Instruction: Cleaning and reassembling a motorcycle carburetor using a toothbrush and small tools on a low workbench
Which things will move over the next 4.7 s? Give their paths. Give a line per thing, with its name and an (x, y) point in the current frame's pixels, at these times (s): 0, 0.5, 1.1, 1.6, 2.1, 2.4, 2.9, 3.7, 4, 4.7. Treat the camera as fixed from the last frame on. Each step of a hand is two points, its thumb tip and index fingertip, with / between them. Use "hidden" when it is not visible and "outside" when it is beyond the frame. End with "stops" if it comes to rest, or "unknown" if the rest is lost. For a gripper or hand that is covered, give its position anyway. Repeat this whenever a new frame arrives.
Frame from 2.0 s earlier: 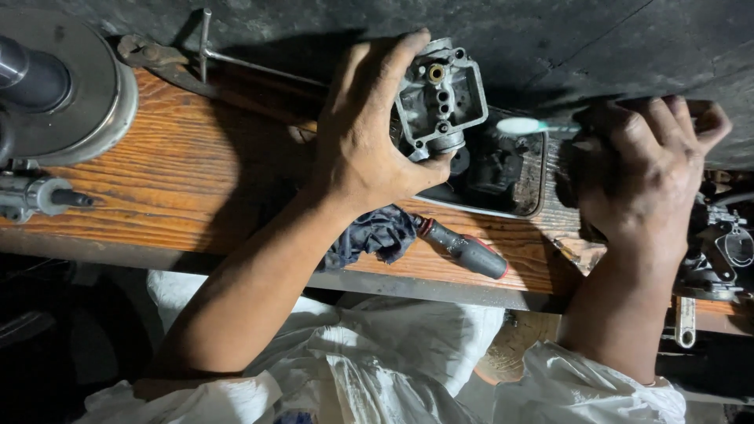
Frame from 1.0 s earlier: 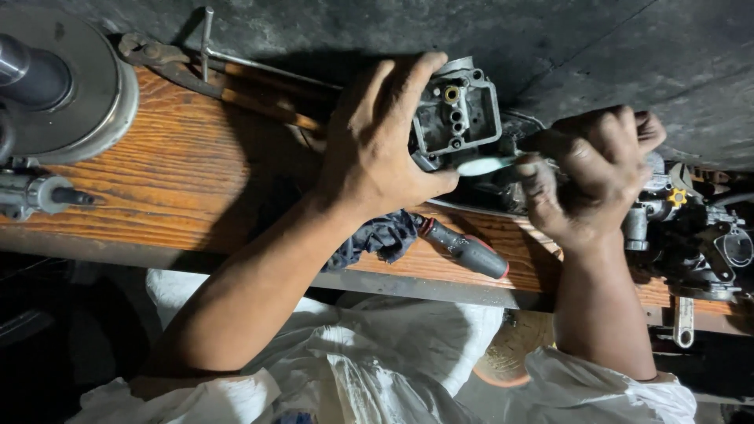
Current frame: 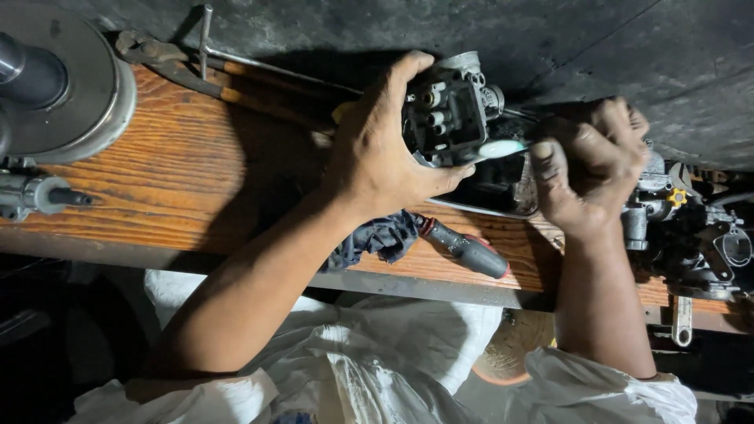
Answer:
grey metal carburetor body: (450, 112) (455, 112) (453, 103) (451, 92) (446, 95) (447, 111) (452, 132) (459, 159) stops
green and white toothbrush: (525, 146) (505, 168) (554, 139) (555, 137) (556, 135) (545, 138) (553, 142) (526, 149) (531, 143) (536, 141)
left hand: (462, 166)/(424, 60) (452, 173)/(428, 60) (465, 157)/(418, 50) (453, 151)/(438, 69) (450, 150)/(427, 62) (448, 159)/(432, 71) (449, 171)/(450, 100) (449, 190)/(452, 110) (448, 191)/(454, 113) (445, 193)/(454, 121)
right hand: (534, 142)/(540, 150) (519, 167)/(522, 148) (562, 134)/(569, 142) (486, 135)/(502, 126) (541, 121)/(562, 136) (568, 135)/(573, 141) (572, 137)/(569, 127) (538, 150)/(541, 134) (540, 142)/(543, 130) (545, 140)/(544, 126)

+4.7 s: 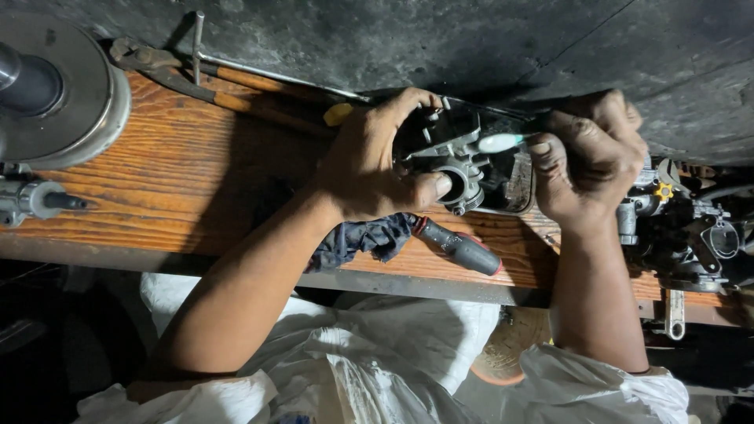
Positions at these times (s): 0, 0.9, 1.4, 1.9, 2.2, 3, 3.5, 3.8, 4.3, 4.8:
grey metal carburetor body: (448, 159) (439, 147) (439, 118) (448, 120) (443, 125) (451, 142) (456, 148) (454, 151) (454, 152) (455, 158)
green and white toothbrush: (527, 139) (548, 118) (552, 126) (556, 133) (559, 137) (538, 132) (550, 130) (535, 132) (525, 135) (521, 156)
left hand: (438, 191)/(445, 121) (421, 184)/(439, 107) (447, 169)/(417, 66) (450, 182)/(417, 64) (445, 180)/(423, 68) (428, 188)/(437, 93) (441, 195)/(441, 87) (435, 204)/(443, 91) (427, 210)/(445, 93) (427, 209)/(455, 103)
right hand: (536, 137)/(535, 123) (557, 116)/(560, 126) (476, 149)/(485, 141) (505, 142)/(522, 146) (577, 126)/(587, 150) (549, 127)/(553, 126) (553, 131)/(558, 124) (535, 139)/(547, 128) (528, 141)/(537, 125) (521, 164)/(531, 142)

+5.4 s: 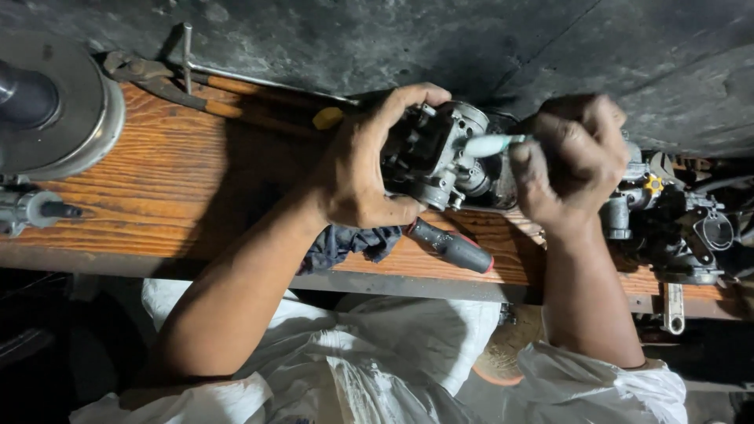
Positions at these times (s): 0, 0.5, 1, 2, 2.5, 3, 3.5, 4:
grey metal carburetor body: (441, 154) (439, 153) (442, 149) (444, 155) (431, 145) (434, 105) (426, 106) (432, 125)
green and white toothbrush: (517, 139) (541, 116) (528, 125) (503, 143) (494, 139) (598, 150) (515, 141) (521, 134)
left hand: (418, 206)/(439, 100) (420, 198)/(438, 95) (414, 189)/(438, 89) (406, 165)/(439, 85) (427, 152)/(429, 87) (430, 144)/(393, 67) (427, 155)/(392, 87) (430, 170)/(408, 104)
right hand: (516, 147)/(524, 129) (545, 118)/(547, 112) (495, 142)/(503, 136) (503, 139)/(515, 132) (502, 128)/(515, 126) (466, 142)/(487, 141) (525, 152)/(555, 157) (524, 147)/(532, 123)

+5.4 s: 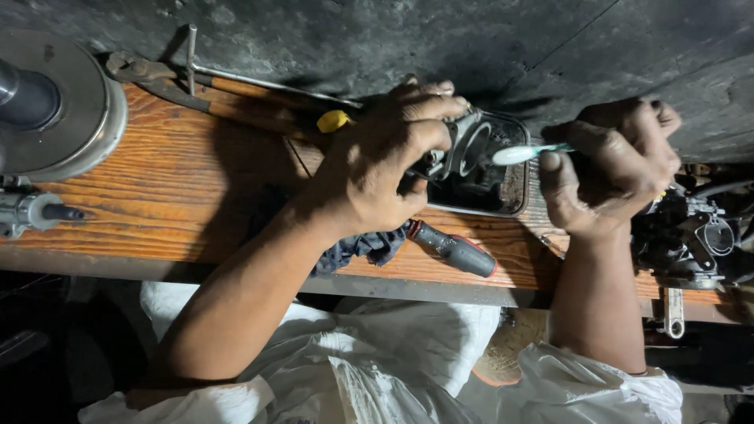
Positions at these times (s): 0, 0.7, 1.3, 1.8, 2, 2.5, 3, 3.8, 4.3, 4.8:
grey metal carburetor body: (454, 144) (462, 165) (455, 152) (440, 133) (427, 116) (467, 158) (465, 140) (433, 114) (424, 96) (432, 100)
green and white toothbrush: (545, 148) (557, 140) (547, 123) (511, 149) (524, 126) (517, 186) (500, 222) (529, 156) (503, 123) (515, 127)
left hand: (423, 166)/(441, 145) (422, 172)/(458, 166) (422, 184)/(436, 148) (430, 177)/(416, 110) (421, 166)/(394, 96) (437, 165)/(459, 163) (471, 204)/(437, 81) (414, 164)/(421, 91) (415, 154)/(398, 70) (420, 158)/(404, 74)
right hand: (544, 150)/(554, 134) (554, 147)/(557, 124) (546, 131)/(557, 112) (506, 164)/(518, 134) (523, 131)/(534, 114) (492, 165)/(506, 150) (509, 154)/(518, 154) (490, 174)/(529, 120) (501, 160)/(536, 118) (478, 160)/(479, 129)

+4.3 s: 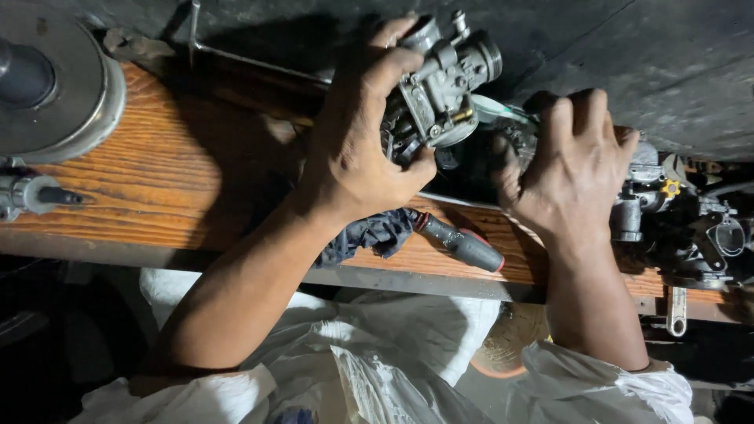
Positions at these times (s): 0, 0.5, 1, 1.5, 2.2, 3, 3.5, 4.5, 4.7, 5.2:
grey metal carburetor body: (441, 85) (448, 90) (433, 92) (412, 104) (375, 141) (362, 167) (369, 178) (359, 164) (360, 172) (359, 173)
green and white toothbrush: (518, 117) (531, 120) (545, 124) (516, 116) stops
dark blue rag: (371, 233) (371, 233) (371, 233) (358, 243) (378, 249) (394, 208) (382, 245) (395, 232) (390, 236) (389, 239)
left hand: (428, 145)/(417, 57) (432, 150)/(422, 61) (429, 138)/(396, 59) (421, 153)/(368, 82) (377, 180)/(341, 116) (368, 216)/(331, 142) (385, 220)/(352, 154) (375, 204)/(320, 142) (377, 209)/(321, 146) (382, 217)/(330, 159)
right hand: (514, 155)/(553, 112) (490, 154)/(493, 122) (502, 138)/(508, 108) (403, 239)/(398, 211) (447, 244)/(436, 221) (464, 183)/(474, 177) (400, 206)/(414, 206) (411, 208)/(404, 193) (399, 205)/(406, 190) (397, 209)/(386, 209)

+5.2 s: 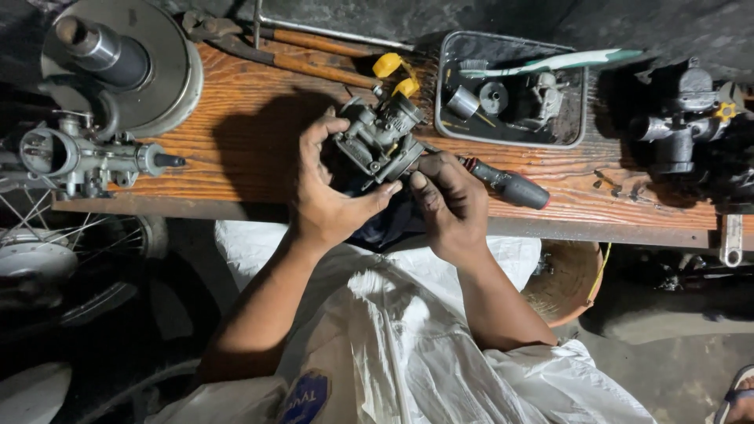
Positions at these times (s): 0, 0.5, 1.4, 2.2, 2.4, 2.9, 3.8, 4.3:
grey metal carburetor body: (377, 143) (376, 134) (379, 147) (376, 152) (367, 145) (384, 164) (377, 164) (365, 158)
left hand: (402, 186)/(346, 130) (396, 182)/(351, 127) (391, 183)/(355, 131) (393, 193)/(354, 123) (382, 187)/(340, 111) (368, 206)/(363, 111) (388, 200)/(378, 121) (371, 194)/(363, 116)
right hand: (417, 178)/(406, 178) (398, 199)/(396, 186) (435, 154)/(425, 151) (417, 180)/(414, 153) (412, 179)/(408, 170) (449, 163)/(445, 149) (416, 172)/(420, 163) (431, 172)/(433, 168)

